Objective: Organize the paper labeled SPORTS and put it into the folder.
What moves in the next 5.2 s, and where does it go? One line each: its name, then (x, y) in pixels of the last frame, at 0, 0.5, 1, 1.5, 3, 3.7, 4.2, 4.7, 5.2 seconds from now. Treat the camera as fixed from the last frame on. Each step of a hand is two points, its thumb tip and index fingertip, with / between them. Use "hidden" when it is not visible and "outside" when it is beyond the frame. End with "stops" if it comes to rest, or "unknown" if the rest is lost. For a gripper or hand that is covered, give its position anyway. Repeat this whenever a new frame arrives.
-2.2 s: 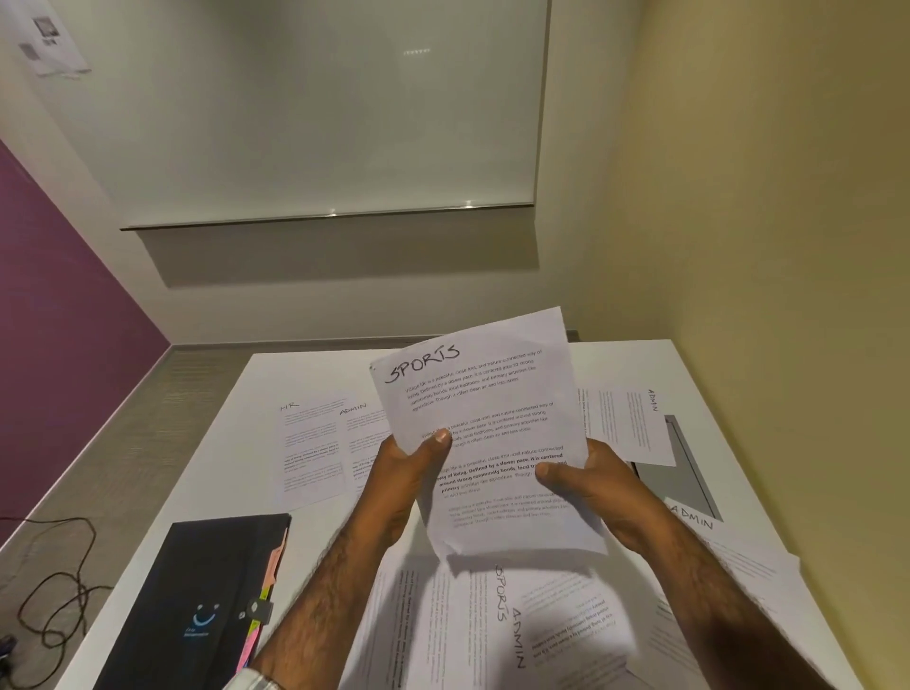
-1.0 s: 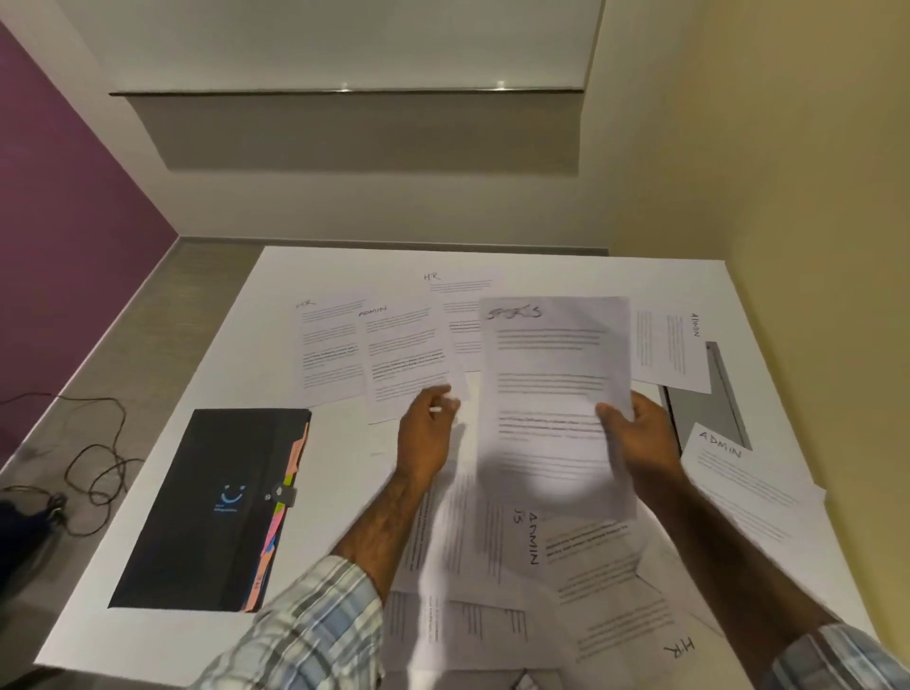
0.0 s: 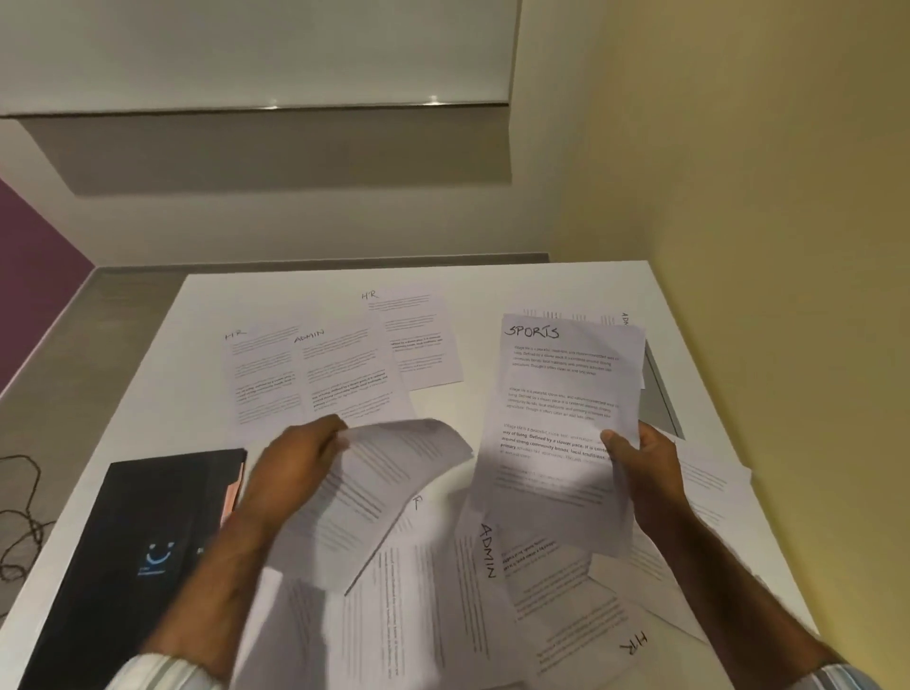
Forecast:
stack of SPORTS papers: (560, 431) (563, 417) (506, 437) (489, 432) (298, 513) (300, 550) (234, 522) (234, 474) (316, 483)
SPORTS paper sheet: (367, 491) (460, 394) (516, 438) (500, 436) hidden hidden hidden hidden hidden
left hand: (342, 440)/(344, 443) (390, 370)/(397, 371) (436, 407)/(448, 398) (420, 407)/(429, 410) (241, 545)/(226, 523) (244, 557)/(236, 544) (156, 519)/(179, 492) (174, 501)/(188, 479) (278, 502)/(280, 502)
right hand: (605, 428)/(603, 418) (546, 417)/(540, 397) (556, 404)/(534, 396) (534, 410)/(523, 394) (348, 512)/(344, 491) (367, 539)/(346, 516) (305, 533)/(299, 512) (287, 492)/(283, 471) (359, 481)/(364, 470)

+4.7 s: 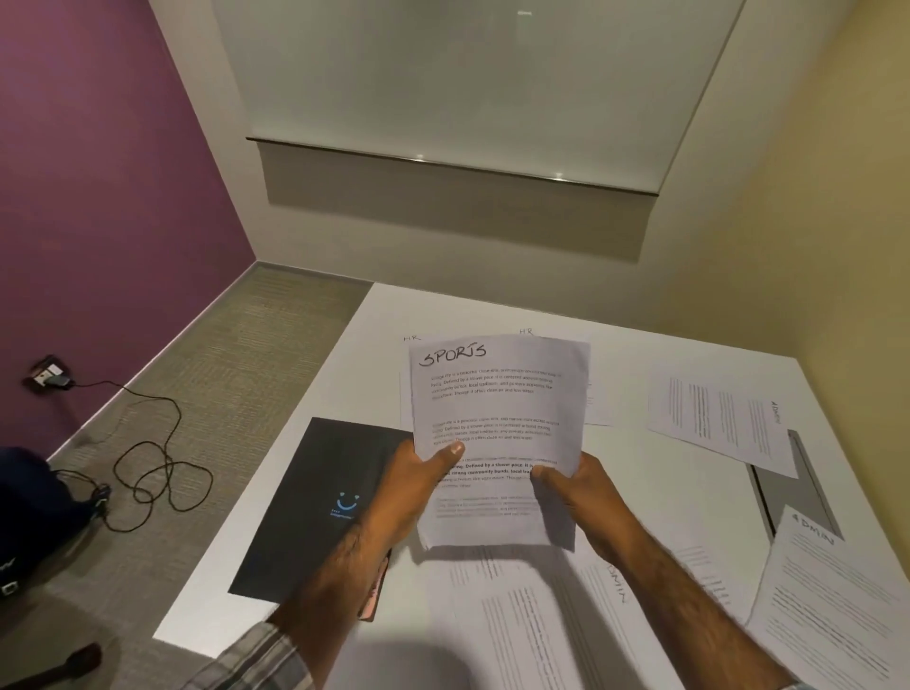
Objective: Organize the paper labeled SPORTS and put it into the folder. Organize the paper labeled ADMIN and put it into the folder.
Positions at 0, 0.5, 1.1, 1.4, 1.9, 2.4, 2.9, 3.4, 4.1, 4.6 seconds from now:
stack of SPORTS papers: (498, 441) (515, 473) (495, 448) (486, 474) (473, 492) (438, 494) (401, 487) (397, 487) (377, 522) hidden
left hand: (460, 448)/(461, 435) (497, 478)/(486, 481) (397, 488)/(368, 474) (367, 491)/(349, 483) (395, 526)/(352, 485) (364, 507)/(358, 514) (367, 485)/(362, 492) (374, 486)/(364, 485) (377, 488)/(372, 488) (398, 496)/(384, 492)
right hand: (535, 467)/(531, 450) (549, 484)/(548, 476) (534, 450)/(529, 443) (522, 479)/(519, 473) (510, 498)/(507, 490) (478, 504)/(471, 501) (435, 494)/(426, 502) (411, 486)/(405, 490) (380, 483)/(375, 493) (434, 506)/(428, 517)

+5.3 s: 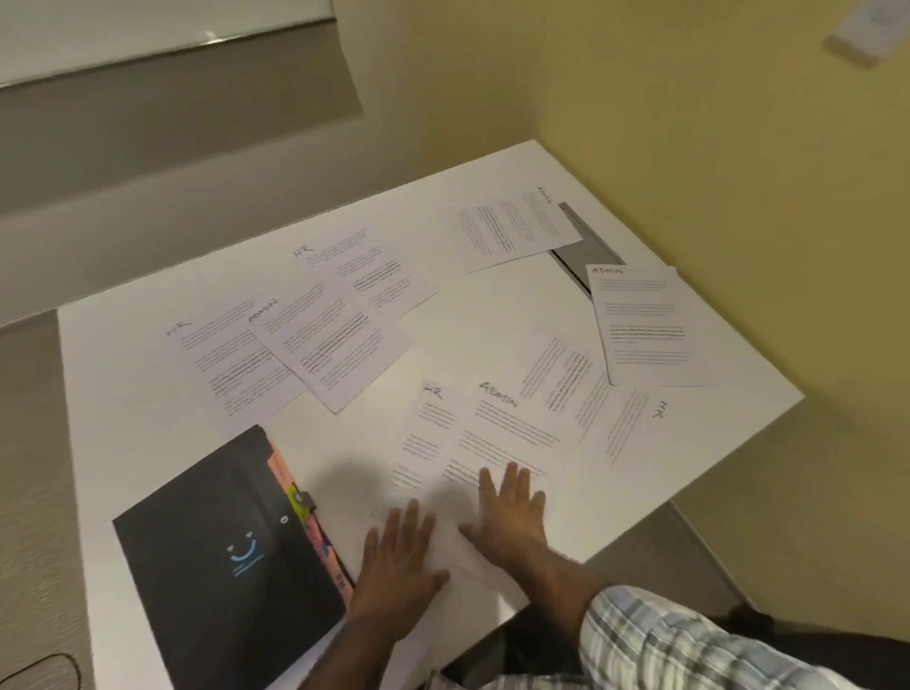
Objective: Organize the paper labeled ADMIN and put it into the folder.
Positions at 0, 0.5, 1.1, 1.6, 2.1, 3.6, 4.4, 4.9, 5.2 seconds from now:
ADMIN paper sheet: (644, 324) (644, 324) (644, 324) (647, 326) (633, 335) (553, 379) (522, 351) (502, 305) (491, 322)
ADMIN paper sheet: (491, 462) (490, 406) (485, 410) (485, 410) (485, 410) (463, 428) (477, 413) hidden hidden
HR paper sheet: (419, 462) (431, 417) (422, 427) stops
HR paper sheet: (590, 398) (585, 392) (574, 407) (567, 417) (569, 432) stops
left hand: (446, 566)/(426, 506) (461, 489)/(423, 456) (626, 430)/(605, 398) (632, 428)/(606, 407) (608, 320)/(624, 333) (418, 430)/(423, 432) (468, 350)/(482, 347) (490, 322)/(484, 303) (482, 351)/(478, 330)
right hand: (461, 518)/(490, 464) (579, 438)/(586, 403) (672, 361)/(713, 355) (697, 362)/(706, 355) (707, 354)/(697, 348) (597, 348)/(589, 355) (567, 316)/(549, 303) (547, 287)/(537, 279) (535, 317)/(533, 311)

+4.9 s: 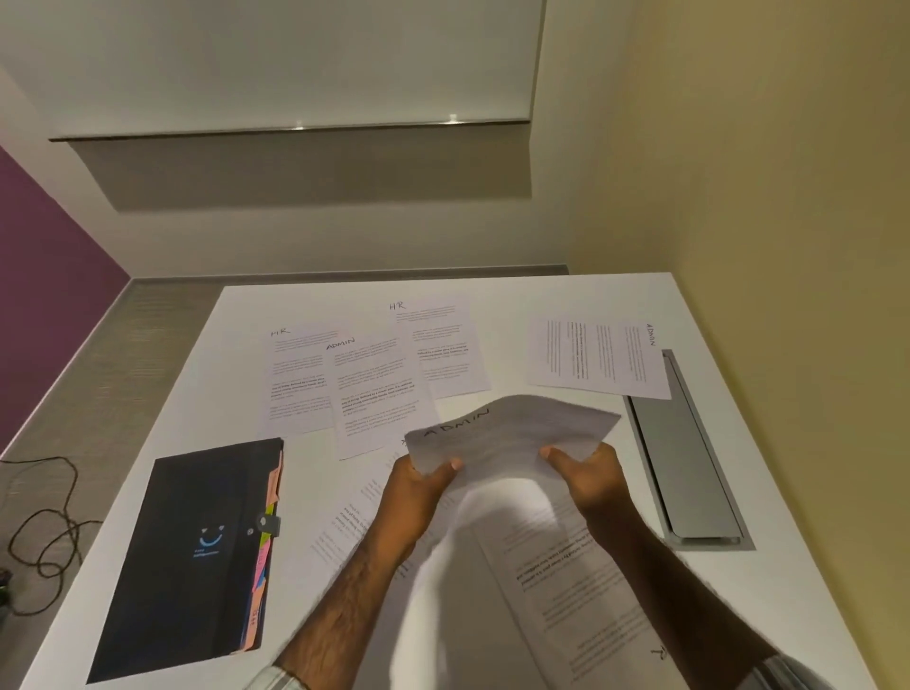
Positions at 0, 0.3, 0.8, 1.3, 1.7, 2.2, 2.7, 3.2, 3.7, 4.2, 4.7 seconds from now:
ADMIN paper sheet: (505, 441) (495, 451) (494, 435) (500, 445) (512, 438) (521, 422) (482, 451) (482, 415) (487, 434) (482, 410) (433, 426)
ADMIN paper sheet: (381, 391) (381, 391) (381, 391) (379, 387) (376, 378) (419, 411) (461, 454) hidden hidden hidden hidden
left hand: (460, 459)/(463, 439) (458, 479)/(460, 457) (385, 429)/(370, 433) (371, 425)/(331, 422) (343, 412)/(347, 415) (367, 456)/(372, 446) (404, 432)/(418, 429) (445, 432)/(446, 417) (452, 448)/(459, 438) (446, 417)/(452, 417) (407, 406)/(409, 400)
right hand: (546, 449)/(543, 435) (532, 471)/(533, 463) (536, 421)/(532, 436) (542, 434)/(534, 433) (557, 428)/(548, 433) (535, 423)/(536, 439) (538, 425)/(524, 420) (517, 424)/(512, 412) (531, 452)/(519, 451) (534, 401)/(531, 405) (524, 380)/(551, 356)

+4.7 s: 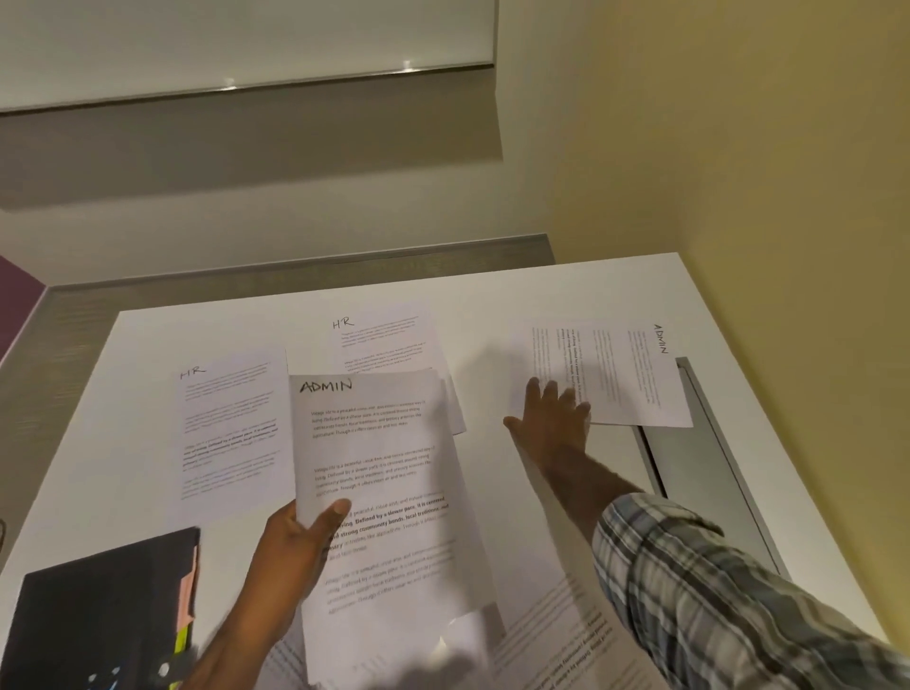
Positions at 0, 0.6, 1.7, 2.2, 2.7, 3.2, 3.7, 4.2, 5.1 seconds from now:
ADMIN paper sheet: (387, 519) (396, 522) (522, 603) (531, 632) (533, 634) (559, 657) (551, 651) (549, 634) (256, 680)
ADMIN paper sheet: (600, 370) (598, 382) (545, 602) hidden hidden hidden hidden hidden hidden
left hand: (345, 503)/(348, 492) (359, 509)/(362, 499) (426, 612)/(431, 553) (451, 641)/(449, 608) (459, 658)/(463, 627) (492, 680)/(495, 637) (483, 677)/(487, 648) (461, 667)/(465, 644) (62, 677)/(115, 666)
right hand: (508, 418)/(540, 381) (571, 401)/(567, 403) (706, 597)/(664, 533) (613, 656)/(608, 643) (607, 656)/(596, 599) (622, 646)/(620, 581) (613, 641)/(600, 607) (602, 634)/(595, 604) (347, 668)/(330, 681)

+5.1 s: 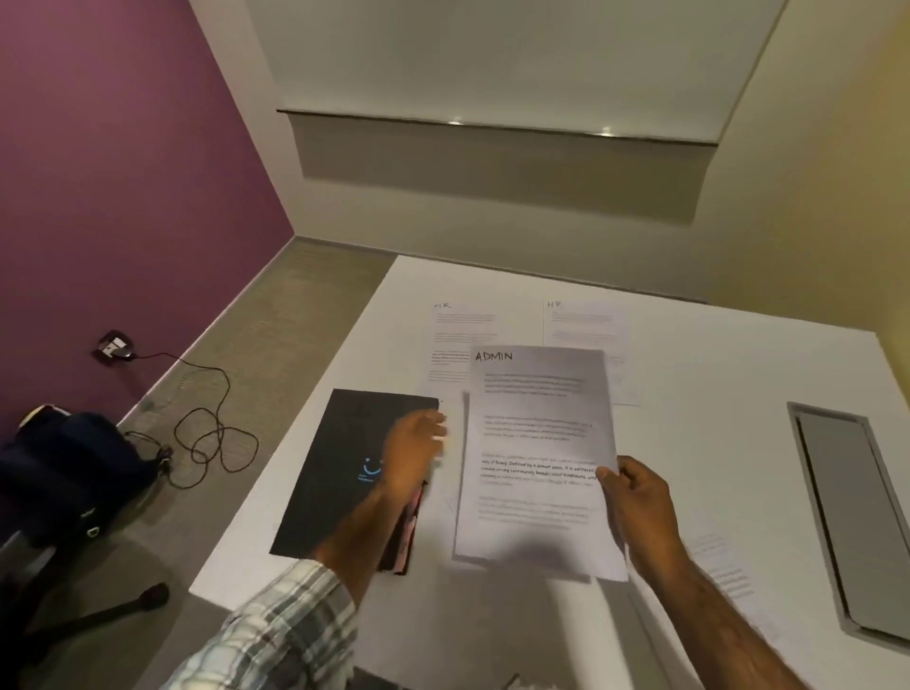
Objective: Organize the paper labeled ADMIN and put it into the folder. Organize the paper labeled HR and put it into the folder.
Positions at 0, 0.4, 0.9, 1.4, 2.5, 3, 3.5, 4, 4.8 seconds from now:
black smiley folder: (353, 477) (353, 477) (353, 477) (358, 471) (344, 459) (353, 456) (354, 460) (355, 457) (400, 468)
ADMIN paper sheet: (540, 458) (512, 481) (518, 495) (514, 500) (418, 465) (399, 475) (395, 493) hidden hidden
HR paper sheet: (444, 498) (444, 498) (444, 498) (444, 498) (444, 498) (444, 498) (444, 498) (444, 498) (619, 501)
HR paper sheet: (718, 583) (718, 583) (718, 583) (718, 583) (718, 583) (718, 583) (718, 583) (718, 583) (702, 638)
left hand: (435, 415)/(448, 427) (409, 489)/(378, 442) (420, 489)/(397, 447) (413, 496)/(408, 458) (390, 439)/(388, 429) (393, 432)/(388, 420) (401, 436)/(396, 422) (432, 465)/(439, 443) (584, 574)/(584, 520)
right hand: (600, 471)/(592, 472) (565, 506)/(555, 508) (567, 520)/(558, 522) (564, 526)/(555, 525) (463, 475)/(450, 478) (403, 465)/(398, 471) (401, 465)/(401, 481) (555, 581)/(550, 592) outside

